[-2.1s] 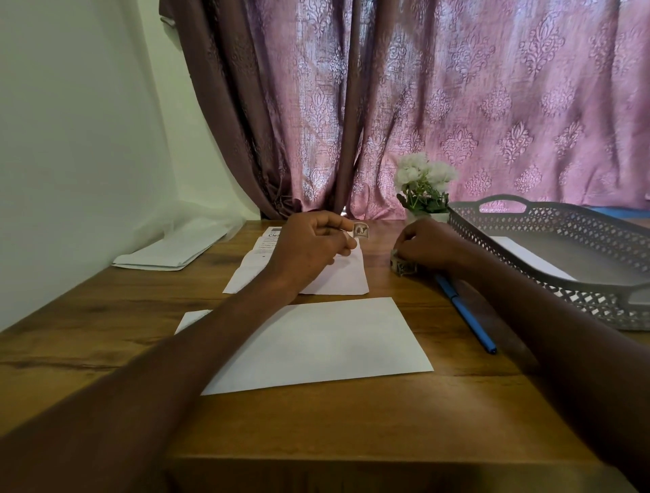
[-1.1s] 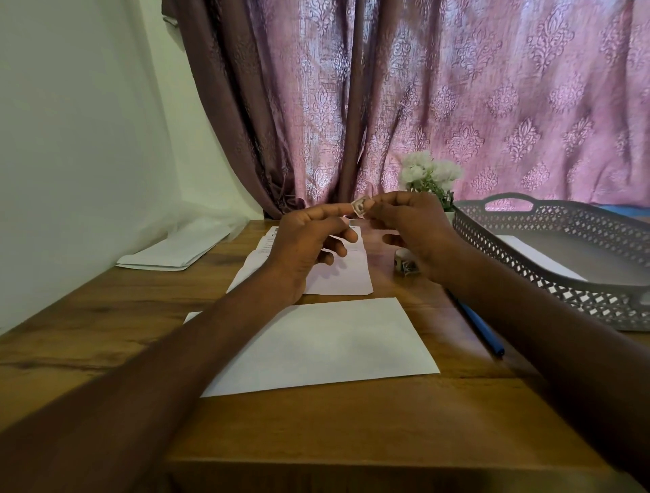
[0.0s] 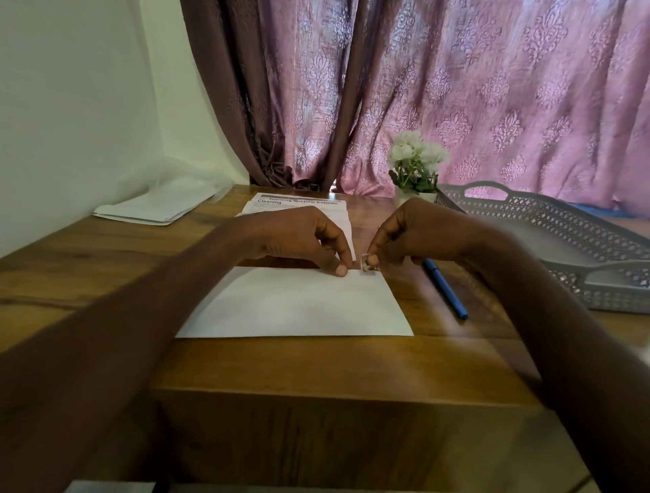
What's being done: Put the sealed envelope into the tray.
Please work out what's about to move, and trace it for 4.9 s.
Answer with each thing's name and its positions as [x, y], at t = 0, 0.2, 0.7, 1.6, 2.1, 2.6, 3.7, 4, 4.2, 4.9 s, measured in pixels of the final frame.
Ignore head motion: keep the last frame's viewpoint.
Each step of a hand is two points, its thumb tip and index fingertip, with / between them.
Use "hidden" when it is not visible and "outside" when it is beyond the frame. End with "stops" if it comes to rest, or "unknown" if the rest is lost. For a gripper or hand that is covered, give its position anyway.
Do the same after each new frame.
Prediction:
right hand: [375, 260]/[370, 258] [375, 269]/[372, 265] [375, 264]/[373, 260] [376, 272]/[373, 269] [376, 272]/[375, 269] [374, 274]/[374, 270] [355, 262]/[371, 263] [374, 263]/[374, 264] [376, 265]/[375, 265] [370, 266]/[379, 268]

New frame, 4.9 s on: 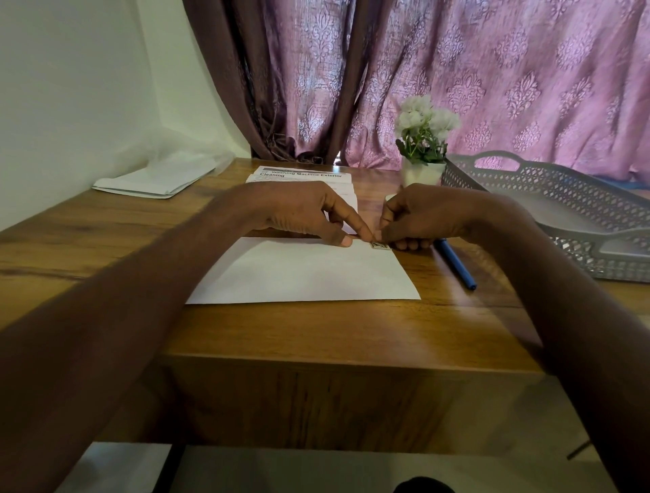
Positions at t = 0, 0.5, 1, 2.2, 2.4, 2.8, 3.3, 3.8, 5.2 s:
white sealed envelope: [309, 269] [309, 269] [309, 269] [309, 269] [309, 269] [309, 269] [284, 271] [297, 213] [550, 182]
small postage stamp: [380, 245] [379, 245] [378, 246] [378, 244] [378, 244] [378, 244] [382, 242] [419, 210] [558, 267]
left hand: [352, 241]/[369, 237] [352, 241]/[369, 235] [351, 242]/[368, 237] [345, 177]/[353, 176] [303, 162]/[311, 162] [180, 227]/[136, 225] [206, 244]/[182, 240] [176, 158]/[164, 145] [499, 109]/[495, 115]
right hand: [376, 239]/[386, 240] [369, 247]/[386, 246] [373, 252]/[389, 249] [396, 229]/[384, 233] [395, 219]/[386, 232] [384, 239]/[402, 257] [375, 259]/[400, 272] [440, 170]/[450, 143] [572, 191]/[574, 185]

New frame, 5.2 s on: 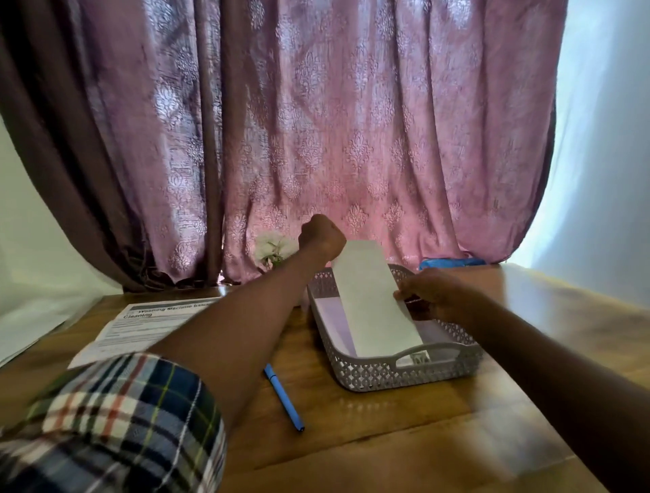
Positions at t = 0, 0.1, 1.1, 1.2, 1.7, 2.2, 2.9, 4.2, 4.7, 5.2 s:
white sealed envelope: [373, 302] [372, 309] [364, 329] [364, 329] [358, 328] [343, 329] stops
printed paper letter: [147, 328] [147, 328] [147, 328] [147, 328] [147, 328] [147, 328] [129, 353] [92, 383] [97, 384] [89, 390]
left hand: [335, 238]/[334, 242] [336, 254]/[332, 253] [337, 274]/[345, 269] [331, 274]/[337, 263] [316, 299]/[316, 282] [262, 271]/[264, 277] [122, 329]/[102, 332] [73, 317]/[84, 312] [46, 339]/[54, 331] [29, 323]/[58, 316]
right hand: [398, 300]/[398, 296] [394, 307]/[397, 304] [378, 323]/[387, 314] [379, 324]/[386, 314] [372, 320]/[373, 318] [286, 244]/[299, 213] [145, 335]/[168, 320] [168, 323]/[174, 314] [183, 328]/[177, 311] [193, 310]/[179, 306]

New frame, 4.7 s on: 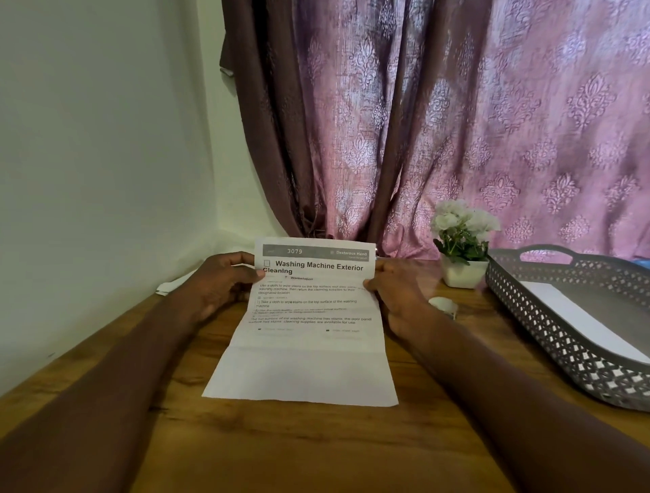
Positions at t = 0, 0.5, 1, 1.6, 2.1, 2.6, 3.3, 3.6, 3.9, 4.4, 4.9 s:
printed paper letter: [310, 321] [310, 324] [298, 326] [304, 319] [300, 326] [310, 346] [313, 351] [313, 349] [316, 349] [314, 321] [316, 321]
left hand: [263, 275]/[266, 270] [253, 259]/[270, 257] [254, 240]/[272, 255] [267, 273]/[269, 259] [260, 257]/[269, 258] [273, 286]/[282, 273] [311, 302]/[314, 286] [312, 302]/[313, 290] [315, 309]/[304, 300] [309, 276]/[300, 266] [297, 287]/[293, 280]
right hand: [365, 288]/[359, 271] [379, 271]/[365, 265] [370, 262]/[363, 266] [361, 286]/[353, 269] [358, 285]/[359, 273] [356, 286]/[346, 276] [313, 317]/[321, 292] [333, 312]/[336, 304] [333, 312]/[339, 291] [357, 296]/[361, 264] [372, 293]/[363, 288]

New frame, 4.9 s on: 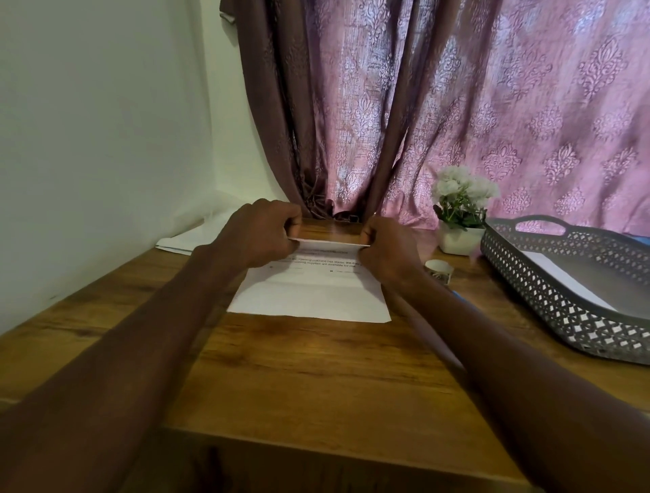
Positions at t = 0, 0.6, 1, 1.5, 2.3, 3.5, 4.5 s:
left hand: [297, 245]/[293, 237] [290, 268]/[292, 261] [317, 278]/[304, 270] [322, 266]/[310, 264] [313, 260]/[309, 246] [299, 267]/[287, 249] [297, 276]/[292, 270]
right hand: [370, 253]/[363, 247] [361, 255]/[353, 264] [341, 266]/[346, 267] [344, 267]/[351, 262] [337, 268]/[342, 251] [351, 265]/[354, 245] [344, 261]/[344, 260]

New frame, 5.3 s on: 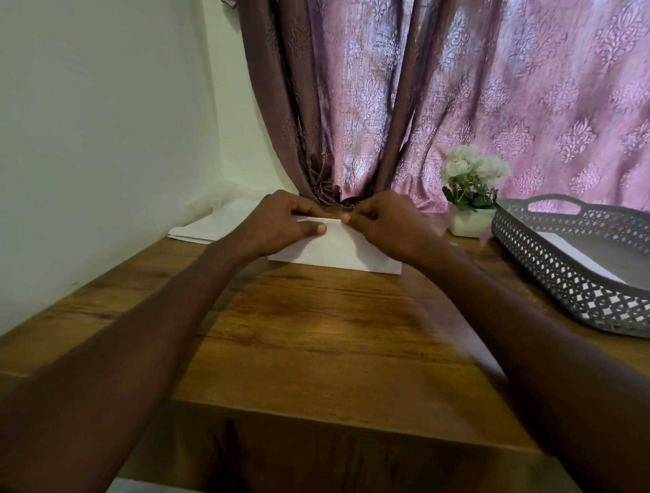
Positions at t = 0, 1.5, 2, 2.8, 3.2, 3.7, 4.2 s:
printed paper letter: [335, 245] [376, 189] [334, 265] [333, 255] [321, 255] [355, 233] [330, 235]
white open-flap envelope: [216, 223] [216, 223] [216, 223] [216, 223] [216, 223] [216, 223] [202, 216]
left hand: [326, 225]/[327, 216] [307, 214]/[316, 212] [340, 262]/[341, 247] [319, 256]/[312, 239] [301, 241]/[288, 219] [191, 228]/[190, 217] [182, 232]/[181, 212]
right hand: [343, 221]/[347, 224] [382, 197]/[386, 197] [359, 243]/[359, 229] [344, 249]/[347, 234] [310, 253]/[307, 250] [346, 241]/[362, 234] [321, 221]/[326, 208]

